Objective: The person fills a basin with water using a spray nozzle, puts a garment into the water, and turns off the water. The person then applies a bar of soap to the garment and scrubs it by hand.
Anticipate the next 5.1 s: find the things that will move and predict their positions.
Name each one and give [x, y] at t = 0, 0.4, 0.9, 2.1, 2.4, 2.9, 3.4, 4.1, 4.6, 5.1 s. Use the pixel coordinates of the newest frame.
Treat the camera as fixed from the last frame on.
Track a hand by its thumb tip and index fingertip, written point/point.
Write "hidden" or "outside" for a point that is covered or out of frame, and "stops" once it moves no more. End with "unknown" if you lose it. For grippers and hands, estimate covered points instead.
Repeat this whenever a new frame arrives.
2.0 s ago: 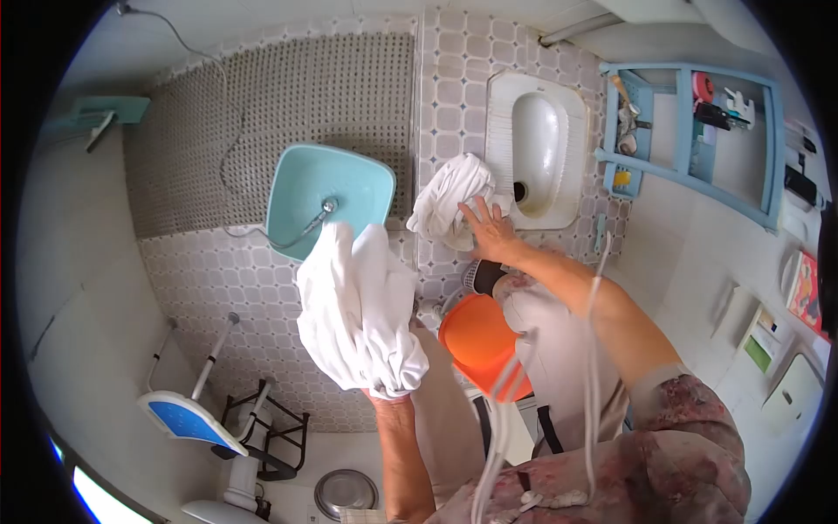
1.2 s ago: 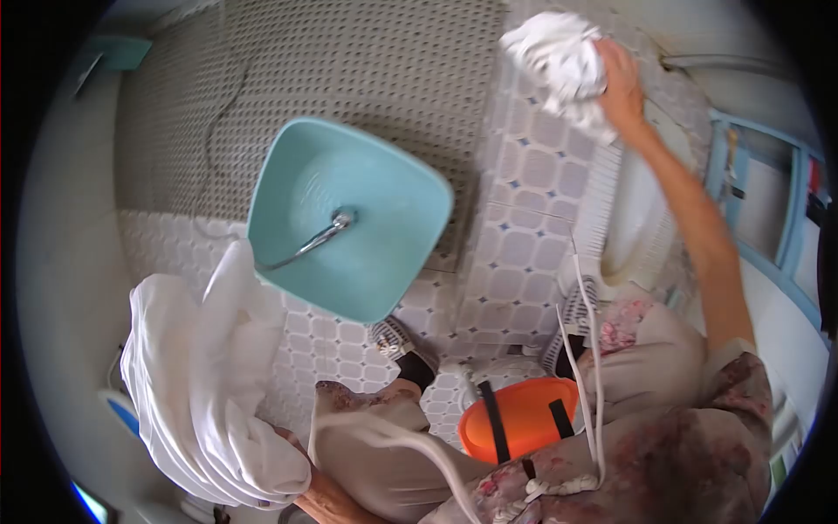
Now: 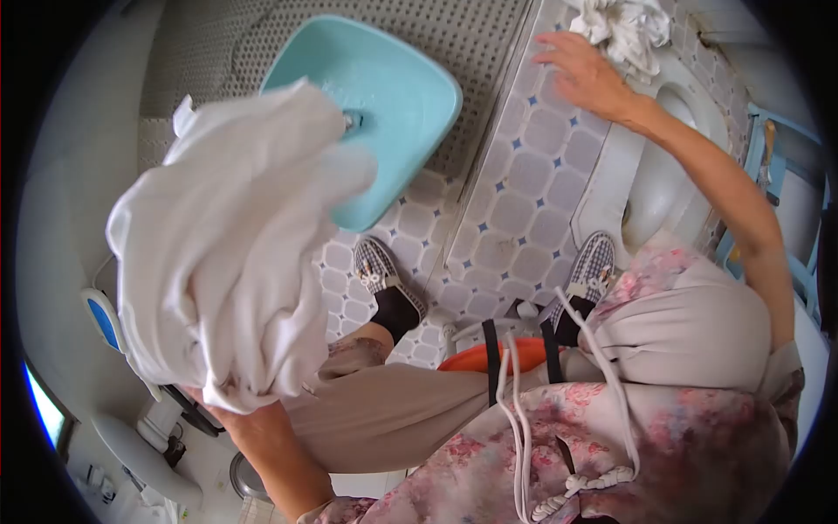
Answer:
bright white garment: [223, 249] [215, 296] [242, 282] [450, 237] [580, 167] [589, 130] stops
chrome spray nozzle: [351, 121] [351, 121] [351, 121] [351, 121] [351, 121] [351, 121] [352, 132] [364, 150] [379, 169] [378, 171]
left hand: [167, 345]/[183, 301] [199, 331]/[213, 301] [204, 351]/[216, 318] [408, 281]/[444, 244] [607, 203]/[604, 177] [355, 159]/[342, 146] [345, 145]/[335, 135] [358, 166]/[348, 152] [360, 182]/[357, 166] [367, 190]/[359, 185]
right hand: [566, 72]/[542, 56] [577, 119]/[551, 97] [580, 129]/[558, 96] [517, 192]/[465, 213] [601, 132]/[549, 104] [600, 105]/[590, 87] stops

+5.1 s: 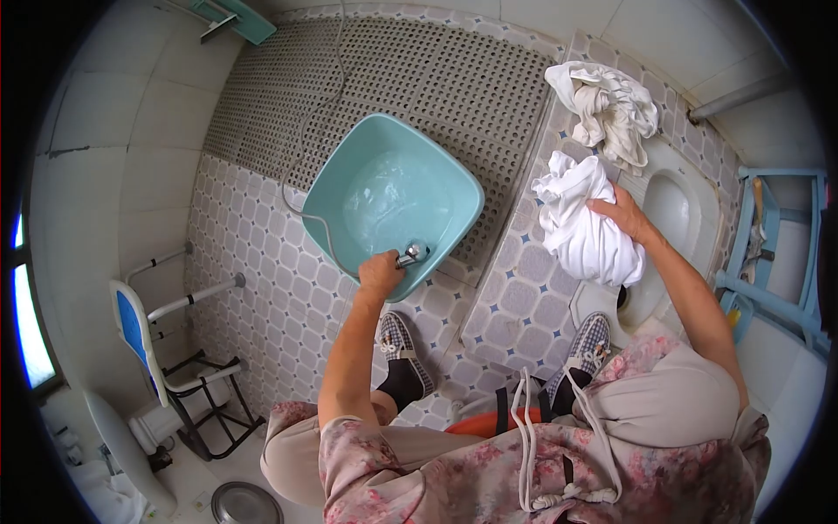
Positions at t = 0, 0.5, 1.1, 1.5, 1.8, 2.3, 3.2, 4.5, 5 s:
bright white garment: [587, 221] [586, 222] [585, 222] [588, 223] [585, 221] [565, 205] [453, 203] stops
teal plastic basin: [392, 206] [393, 205] [407, 204] [439, 205] stops
chrome spray nozzle: [411, 254] [437, 235] [462, 215] [503, 200] [496, 223] [465, 245] [428, 225] [427, 209] [427, 209]
left hand: [400, 269]/[394, 264] [442, 264]/[428, 249] [461, 252]/[449, 234] [512, 236]/[493, 221] [512, 243]/[484, 247] [473, 254]/[459, 266] [443, 232]/[429, 238] [429, 212]/[442, 222] [429, 211]/[443, 220]
right hand: [592, 203]/[590, 184] [594, 203]/[590, 184] [594, 203]/[591, 184] [594, 203]/[590, 185] [595, 203]/[590, 187] [577, 180]/[557, 162] [504, 276]/[493, 254] [514, 276]/[490, 255] [514, 277]/[490, 256]

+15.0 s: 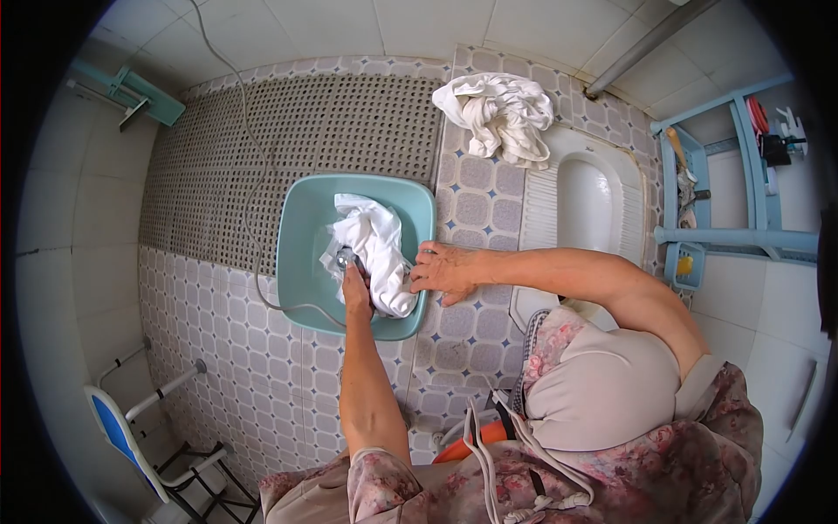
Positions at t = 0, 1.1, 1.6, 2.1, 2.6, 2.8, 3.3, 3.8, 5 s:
off-white bundle of clothes: [499, 115] [499, 115] [499, 115] [497, 110] [512, 107] [538, 102] [543, 136] [538, 141] [507, 108]
right hand: [447, 304]/[414, 290] [447, 303]/[415, 291] [448, 303]/[417, 291] [521, 147]/[517, 128] [572, 93]/[557, 91] [592, 62]/[572, 64] [600, 91]/[581, 94] [598, 101]/[580, 97] [567, 135]/[560, 134]

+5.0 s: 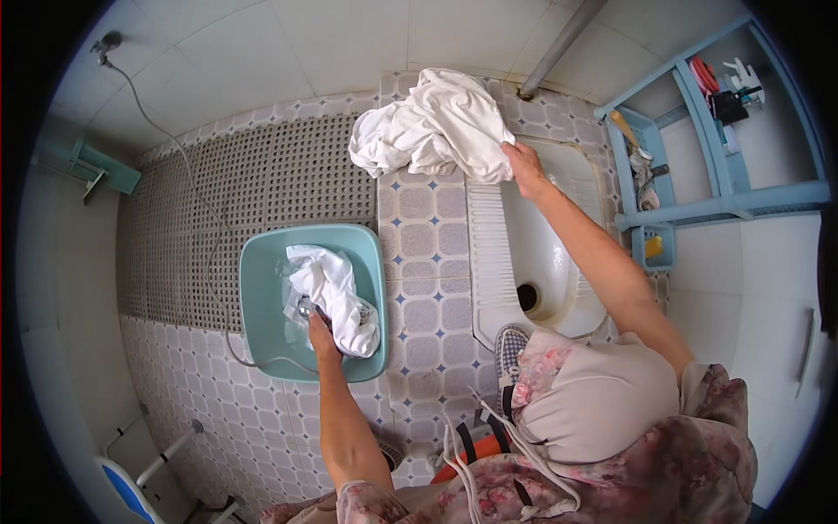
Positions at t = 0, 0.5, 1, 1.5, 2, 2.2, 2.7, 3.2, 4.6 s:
right hand: [501, 144]/[495, 145] [450, 233]/[437, 221] [427, 309]/[421, 308] [420, 308]/[419, 307] [421, 308]/[419, 307] [422, 306]/[419, 306] [420, 306]/[419, 306] stops

